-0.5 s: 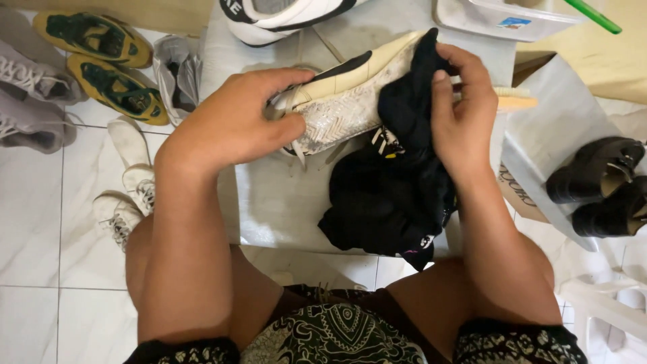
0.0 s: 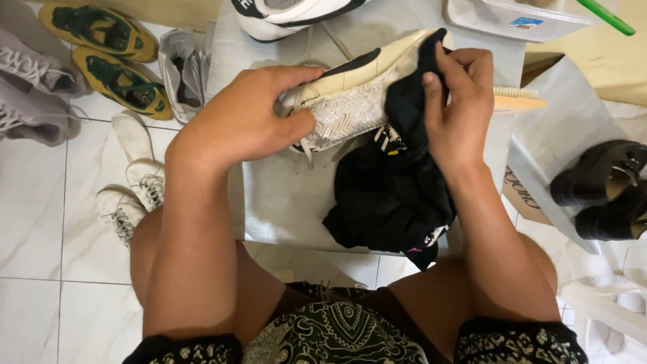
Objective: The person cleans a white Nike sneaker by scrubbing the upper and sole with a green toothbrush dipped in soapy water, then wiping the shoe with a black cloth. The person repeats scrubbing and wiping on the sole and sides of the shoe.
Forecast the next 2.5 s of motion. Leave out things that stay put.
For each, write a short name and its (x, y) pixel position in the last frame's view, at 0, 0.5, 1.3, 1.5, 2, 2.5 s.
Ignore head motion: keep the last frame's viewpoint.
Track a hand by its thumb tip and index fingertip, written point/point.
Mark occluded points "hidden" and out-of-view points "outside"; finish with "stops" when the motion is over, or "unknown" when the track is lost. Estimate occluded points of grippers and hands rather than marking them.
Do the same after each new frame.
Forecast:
black cloth: (398, 175) (389, 186) (409, 168) (407, 169) (384, 185) (386, 205)
left hand: (304, 114)/(320, 69) (302, 119)/(320, 71) (305, 123)/(320, 72) (307, 120)/(320, 70) (310, 121)/(320, 71) (312, 126)/(322, 76)
right hand: (433, 74)/(437, 44) (389, 94)/(373, 77) (478, 53)/(466, 33) (457, 64)/(452, 29) (384, 98)/(364, 89) (345, 136)/(324, 136)

